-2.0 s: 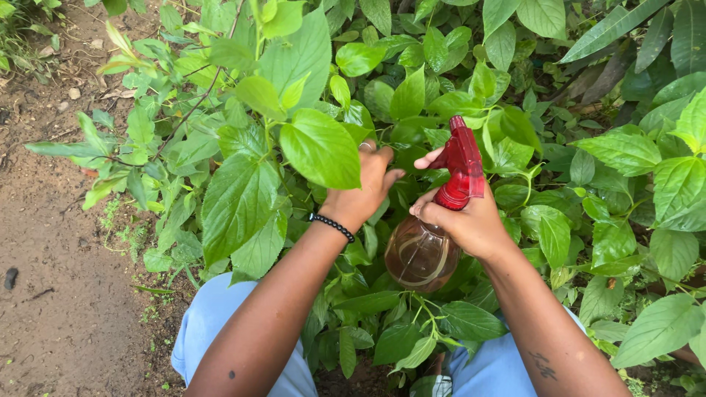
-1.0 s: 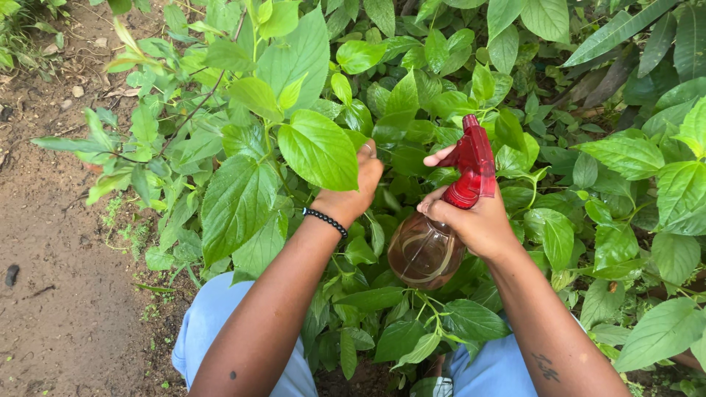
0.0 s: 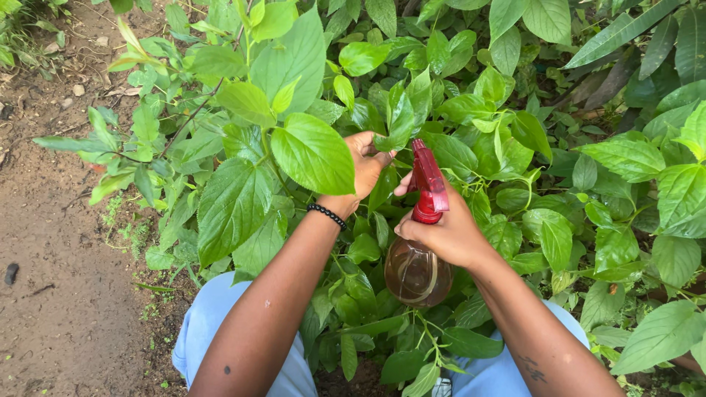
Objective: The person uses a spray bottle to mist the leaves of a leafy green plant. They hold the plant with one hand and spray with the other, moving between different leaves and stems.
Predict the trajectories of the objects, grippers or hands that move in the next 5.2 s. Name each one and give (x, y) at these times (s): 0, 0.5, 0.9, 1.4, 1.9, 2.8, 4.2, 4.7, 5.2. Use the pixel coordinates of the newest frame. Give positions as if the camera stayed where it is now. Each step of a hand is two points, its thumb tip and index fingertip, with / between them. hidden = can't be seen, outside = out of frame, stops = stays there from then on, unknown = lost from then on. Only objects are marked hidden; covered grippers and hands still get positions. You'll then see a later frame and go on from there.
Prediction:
left hand: (395, 154)/(396, 143) (396, 151)/(397, 144) (392, 146)/(394, 138) (391, 146)/(393, 137) (396, 148)/(397, 139) (399, 161)/(401, 156) (397, 173)/(397, 147) stops
right hand: (402, 229)/(404, 180) (396, 236)/(396, 179) (396, 234)/(396, 182) (399, 233)/(401, 181) (403, 228)/(406, 177) (412, 217)/(420, 169) (402, 223)/(408, 176) (401, 225)/(407, 175) (401, 229)/(401, 184)

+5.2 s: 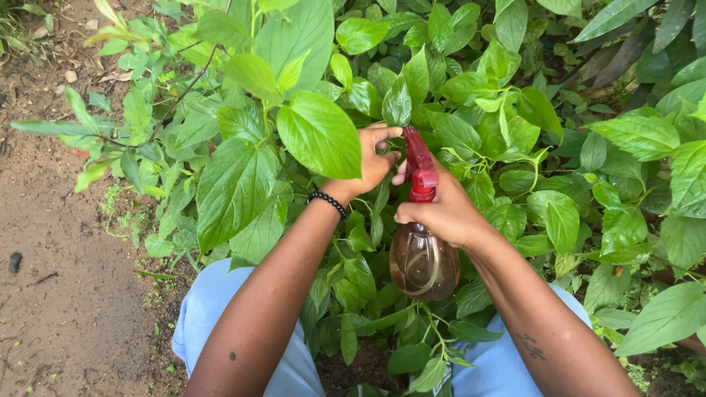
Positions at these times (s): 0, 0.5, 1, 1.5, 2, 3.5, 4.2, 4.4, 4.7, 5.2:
clear spray bottle with red trigger head: (424, 232) (423, 231) (421, 232) (423, 234) (424, 229) (431, 205) (385, 198) (400, 219) (412, 240) (417, 250)
left hand: (397, 157)/(400, 130) (397, 155)/(398, 128) (394, 153)/(399, 128) (393, 153)/(398, 128) (395, 154)/(397, 128) (454, 248)/(435, 113) (413, 182)/(399, 82) (441, 190)/(438, 115) (445, 223)/(456, 160) (453, 231)/(456, 189)
right hand: (400, 215)/(400, 169) (400, 212)/(401, 164) (400, 216)/(397, 164) (399, 218)/(395, 174) (402, 211)/(403, 169) (434, 194)/(448, 99) (533, 108)/(550, 77) (531, 105)/(557, 80) (496, 115)/(493, 118) (463, 134)/(472, 125)

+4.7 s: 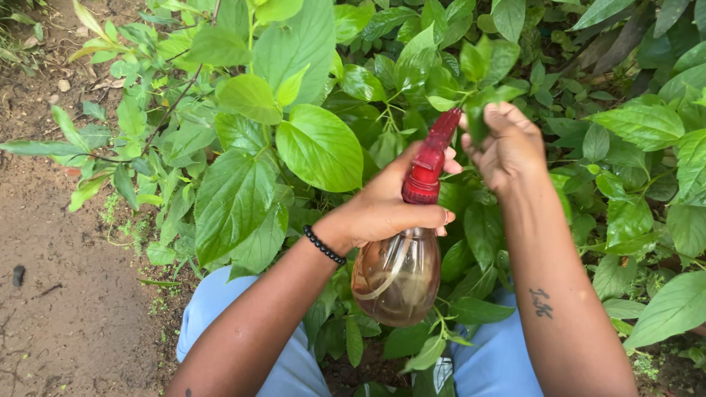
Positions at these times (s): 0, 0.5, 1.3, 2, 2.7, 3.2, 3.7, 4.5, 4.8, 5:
left hand: (441, 220)/(451, 154) (450, 227)/(453, 184) (443, 231)/(445, 190) (439, 223)/(440, 176) (441, 222)/(445, 174) (442, 220)/(446, 169) (446, 221)/(449, 176) (443, 221)/(451, 163) (439, 219)/(446, 169) (438, 219)/(443, 175)
right hand: (491, 105)/(489, 109) (458, 126)/(468, 116) (460, 122)/(465, 116) (459, 117)/(479, 112) (460, 113)/(450, 102) (478, 107)/(453, 104) (459, 114)/(441, 106) (445, 130)/(432, 108) (448, 125)/(437, 106) (451, 120)/(437, 103)

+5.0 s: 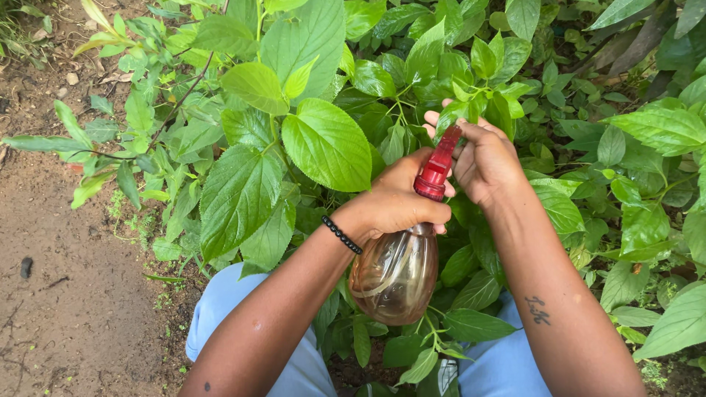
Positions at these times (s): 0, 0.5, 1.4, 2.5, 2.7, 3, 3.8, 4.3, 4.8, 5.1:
left hand: (447, 219)/(452, 174) (449, 227)/(458, 179) (441, 218)/(443, 176) (453, 220)/(463, 165) (457, 223)/(464, 175) (456, 221)/(462, 168) (453, 222)/(456, 173) (458, 227)/(464, 179) (451, 220)/(455, 175) (452, 220)/(455, 171)
right hand: (460, 119)/(446, 102) (463, 117)/(449, 100) (473, 112)/(453, 98) (462, 116)/(448, 101) (457, 122)/(443, 102) (459, 131)/(479, 92) (481, 111)/(495, 83) (475, 114)/(472, 116) (456, 122)/(467, 136) (458, 124)/(459, 132)

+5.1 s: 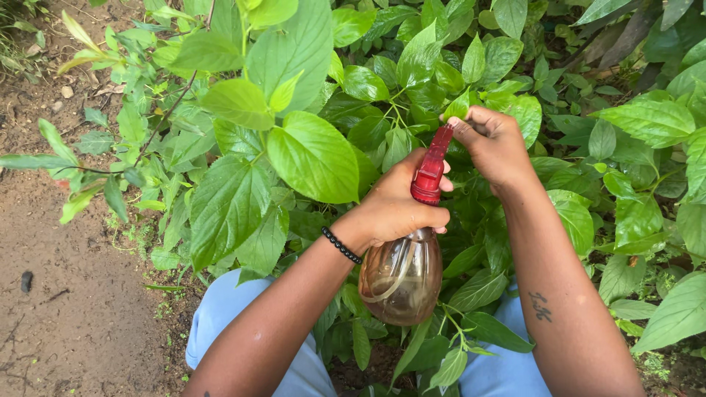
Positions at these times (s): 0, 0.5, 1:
right hand: (451, 124)/(452, 132) (450, 130)/(455, 130) (452, 127)/(460, 119)

